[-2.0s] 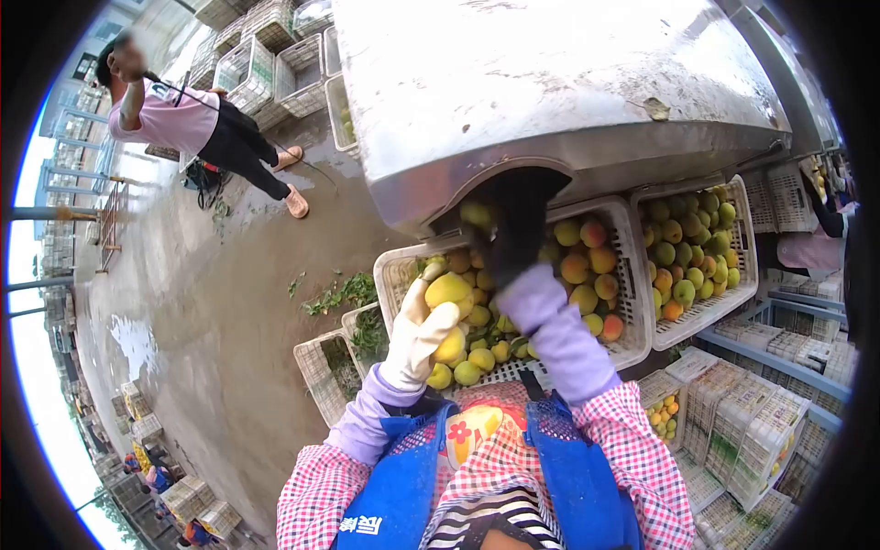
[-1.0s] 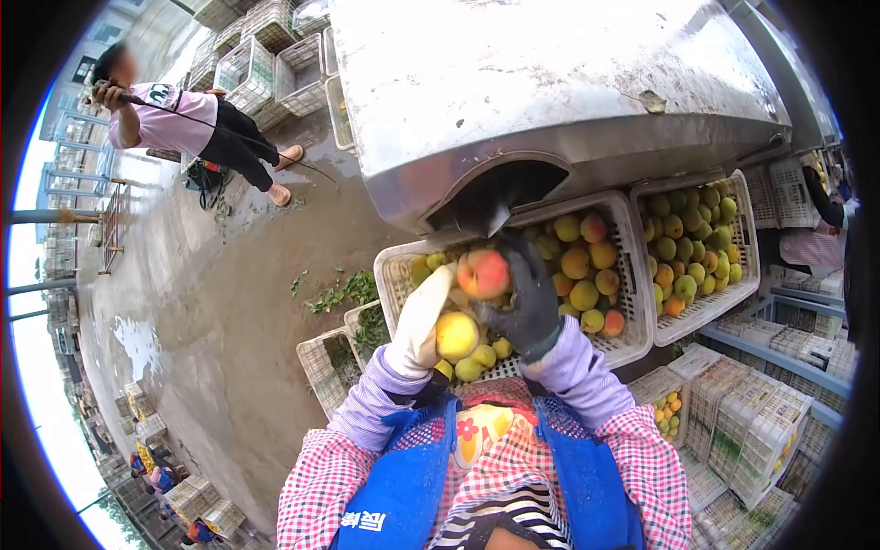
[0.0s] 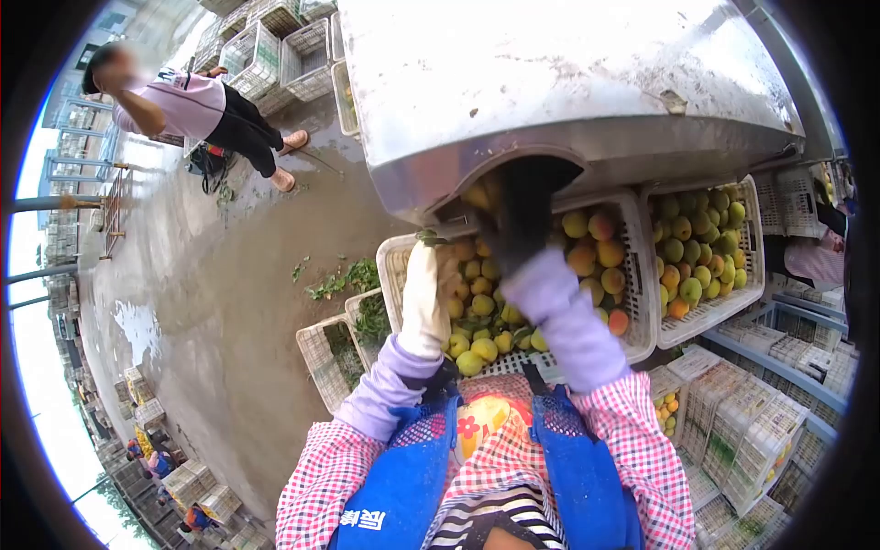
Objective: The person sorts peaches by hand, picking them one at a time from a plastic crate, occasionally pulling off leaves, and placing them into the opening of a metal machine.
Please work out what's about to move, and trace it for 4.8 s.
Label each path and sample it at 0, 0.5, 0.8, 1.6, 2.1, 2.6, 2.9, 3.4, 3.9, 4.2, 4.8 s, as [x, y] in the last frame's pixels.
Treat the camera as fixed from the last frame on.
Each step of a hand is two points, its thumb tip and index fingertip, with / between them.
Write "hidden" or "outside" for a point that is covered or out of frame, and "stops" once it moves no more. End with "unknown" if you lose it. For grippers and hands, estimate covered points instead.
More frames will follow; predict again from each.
yellow-green peach: hidden hidden hidden [572, 269] [527, 297] [514, 256] [481, 204] hidden hidden hidden hidden
yellow peach with pink blush: hidden hidden hidden hidden hidden hidden [440, 286] [470, 289] [484, 215] hidden hidden
pale yellow-green peach: hidden hidden hidden [544, 271] [496, 271] [443, 275] [392, 295] [415, 309] [431, 278] [443, 267] hidden
green peach with leaf: hidden hidden hidden hidden hidden [478, 306] [405, 342] [427, 357] [441, 338] [438, 336] [450, 309]
left hand: [429, 251]/[444, 241] [544, 274]/[519, 265] [555, 259]/[524, 263] [552, 264]/[550, 270] [499, 281]/[513, 264] [430, 287]/[462, 248] [356, 300]/[417, 265] [375, 321]/[445, 279] [422, 301]/[446, 249] [429, 283]/[458, 260] [412, 246]/[460, 244]
right hand: [465, 215]/[488, 177] [572, 276]/[571, 258] [548, 250]/[546, 230] [559, 288]/[573, 241] [527, 324]/[530, 266] [487, 283]/[523, 226] [478, 217]/[491, 180] [475, 327]/[497, 242] [465, 241]/[497, 183] [468, 261]/[483, 190] [462, 212]/[482, 179]

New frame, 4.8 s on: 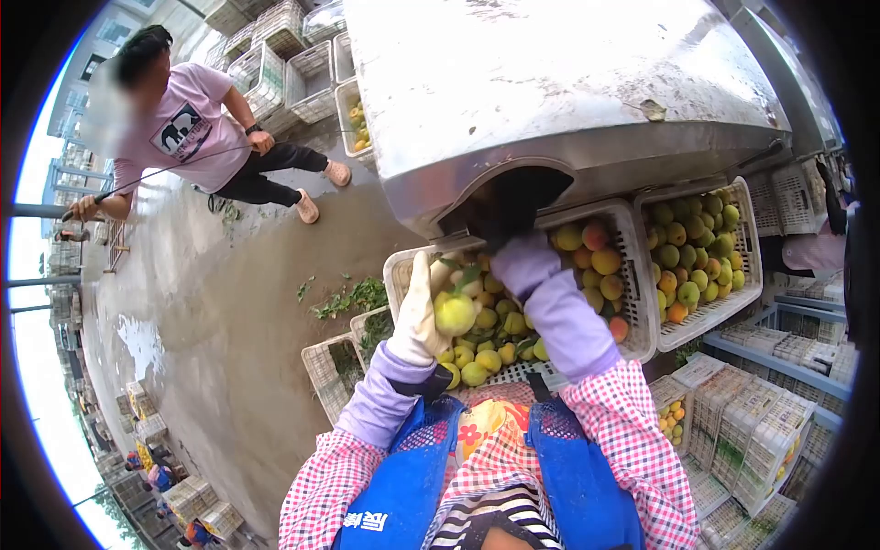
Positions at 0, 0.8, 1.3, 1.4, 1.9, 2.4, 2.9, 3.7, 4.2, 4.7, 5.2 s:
green peach with leaf: [455, 313] [484, 191] hidden hidden hidden hidden hidden hidden hidden hidden hidden
yellow-green blushed peach: hidden hidden hidden hidden [562, 287] [505, 240] hidden hidden hidden hidden hidden
yellow-orange peach: hidden hidden hidden hidden [526, 268] [446, 287] [407, 299] [446, 283] [482, 276] [485, 260] hidden
left hand: [418, 254]/[463, 253] [439, 277]/[440, 261] [520, 276]/[509, 249] [536, 270]/[519, 245] [533, 276]/[520, 260] [428, 298]/[458, 269] [373, 307]/[436, 275] [451, 304]/[446, 257] [475, 303]/[460, 243] [474, 281]/[444, 241] [497, 318]/[493, 292]
right hand: [464, 223]/[482, 193] [470, 213]/[487, 181] [540, 284]/[542, 260] [538, 284]/[539, 257] [543, 308]/[569, 264] [486, 255]/[517, 205] [471, 280]/[485, 218] [479, 242]/[485, 210] [471, 312]/[493, 251] [462, 279]/[500, 230] [522, 258]/[526, 244]

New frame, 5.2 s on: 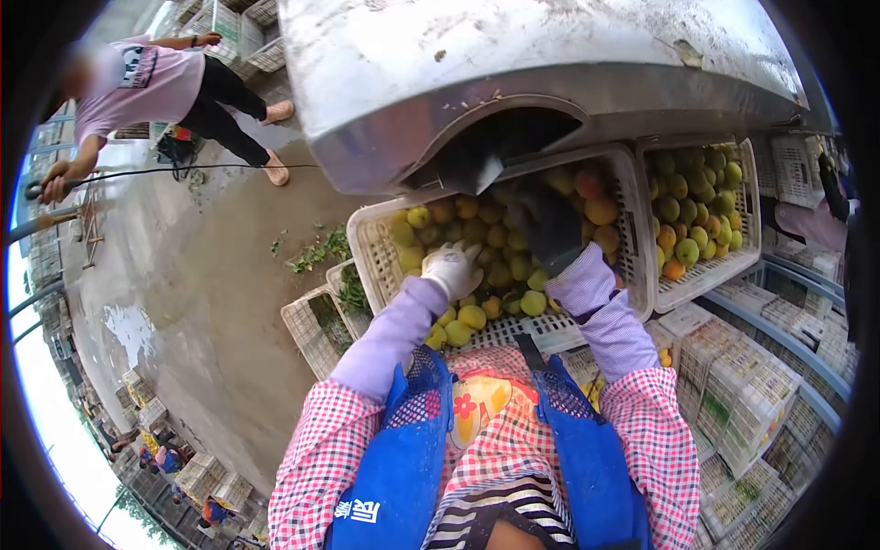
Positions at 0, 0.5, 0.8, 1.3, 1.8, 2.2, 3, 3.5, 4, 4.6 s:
red and green peach: hidden hidden [516, 228] [503, 262] hidden hidden hidden hidden hidden hidden
yellow-green peach: hidden hidden [476, 234] [441, 247] [427, 247] [472, 209] hidden hidden hidden hidden
green peach with leaves: hidden hidden hidden [461, 310] [452, 287] [445, 271] [462, 274] [458, 266] hidden hidden
left hand: [481, 274]/[475, 245] [500, 290]/[496, 257] [487, 244]/[494, 236] [442, 268]/[460, 239] [449, 274]/[422, 215] [463, 267]/[448, 215] [440, 264]/[443, 233] [424, 254]/[436, 228] [385, 229]/[400, 225] [483, 325]/[494, 302]
right hand: [510, 211]/[514, 194] [506, 242]/[509, 224] [511, 243]/[514, 205] [489, 295]/[511, 236] [433, 178]/[461, 124] [452, 223]/[479, 173] [453, 296]/[470, 232] [444, 301]/[466, 231] [458, 167]/[480, 128] [524, 300]/[517, 289]

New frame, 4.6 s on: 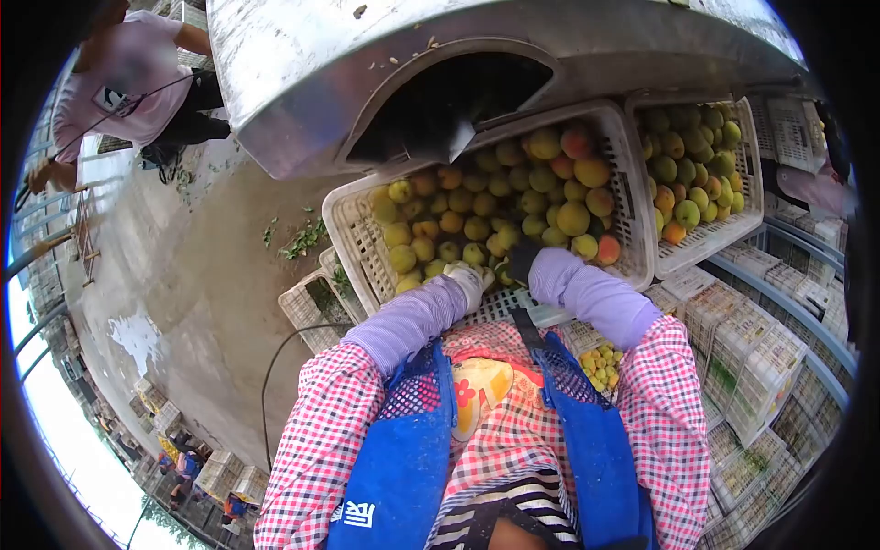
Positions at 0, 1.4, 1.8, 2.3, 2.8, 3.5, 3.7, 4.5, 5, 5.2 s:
yellow peach with leaves: hidden [464, 248] [435, 118] hidden hidden hidden hidden hidden hidden hidden
yellow peach: hidden [408, 313] [396, 257] [426, 214] hidden hidden hidden hidden hidden hidden
large yellow peach: [573, 217] [573, 217] [573, 217] [573, 217] [573, 217] [573, 217] [562, 218] [536, 238] [489, 238] [477, 223]
yellow-green peach: hidden hidden hidden hidden hidden hidden hidden hidden [438, 232] [419, 222]
left hand: [476, 299]/[486, 274] [420, 288]/[424, 268] [359, 218]/[393, 206] [384, 223]/[402, 193] [352, 237]/[359, 212] [447, 251]/[437, 227] [470, 251]/[450, 222] [510, 265]/[486, 240] [420, 238]/[445, 217] [402, 228]/[432, 203]
right hand: [517, 270]/[509, 259] [445, 292]/[458, 207] [410, 149]/[437, 87] [409, 251]/[437, 167] [398, 183]/[408, 133] [492, 324]/[464, 305] [570, 222]/[560, 208] [519, 274]/[536, 206] [473, 289]/[502, 194] [447, 270]/[498, 170]

